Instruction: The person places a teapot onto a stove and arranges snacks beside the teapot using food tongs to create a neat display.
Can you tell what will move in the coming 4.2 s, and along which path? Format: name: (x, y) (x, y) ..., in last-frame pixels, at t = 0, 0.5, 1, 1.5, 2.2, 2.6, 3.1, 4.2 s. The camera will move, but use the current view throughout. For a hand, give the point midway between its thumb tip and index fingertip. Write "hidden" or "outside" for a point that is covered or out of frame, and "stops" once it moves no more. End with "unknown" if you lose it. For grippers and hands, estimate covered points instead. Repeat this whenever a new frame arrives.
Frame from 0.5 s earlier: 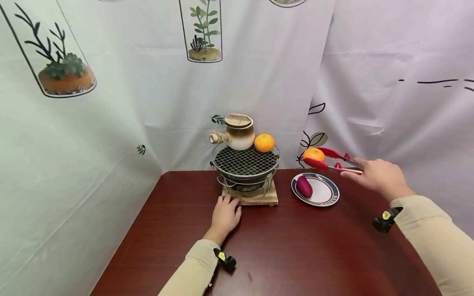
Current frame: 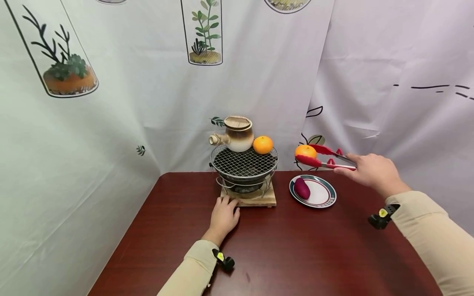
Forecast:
red-tipped metal food tongs: (333, 159) (321, 154) (306, 154) (296, 156) (293, 157) (294, 154) (319, 150) (329, 187)
orange mandarin: (306, 154) (292, 150) (277, 151) (267, 153) (264, 156) stops
right hand: (341, 163) (328, 159) (311, 159) (301, 160) (298, 161) (299, 158) (324, 154) (335, 192)

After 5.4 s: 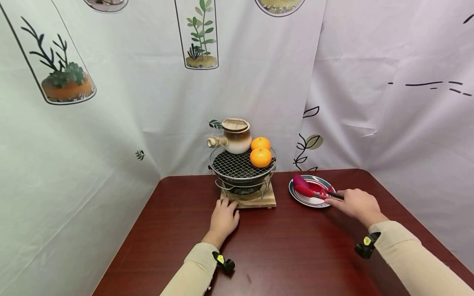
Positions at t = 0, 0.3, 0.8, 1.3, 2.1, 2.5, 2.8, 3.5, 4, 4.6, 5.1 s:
red-tipped metal food tongs: (326, 192) (325, 187) (324, 178) (326, 164) (315, 154) (308, 152) (301, 152) (279, 154) (267, 156) (265, 156) (284, 143)
purple sweet potato: (302, 184) (301, 178) (300, 169) (300, 154) (286, 144) (277, 142) (269, 141) (247, 147) (239, 150) (236, 157) (236, 157)
right hand: (331, 199) (329, 193) (329, 182) (332, 170) (320, 160) (312, 158) (306, 157) (284, 160) (272, 163) (270, 160) (288, 149)

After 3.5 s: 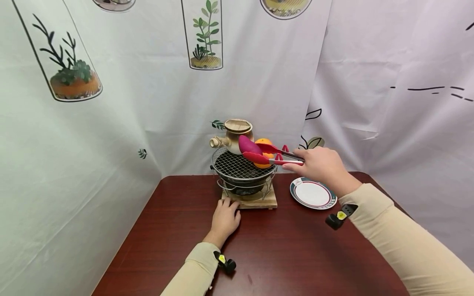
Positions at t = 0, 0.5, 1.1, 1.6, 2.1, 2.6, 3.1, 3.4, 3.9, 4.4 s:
red-tipped metal food tongs: (281, 155) (270, 157) (268, 157) (287, 145) (315, 143) (340, 150) (355, 161) (357, 169) (356, 179) (355, 184)
purple sweet potato: (250, 147) (241, 150) (238, 157) stops
right hand: (287, 161) (275, 163) (273, 161) (291, 151) (320, 149) (346, 156) (362, 169) (363, 178) (364, 190) (361, 197)

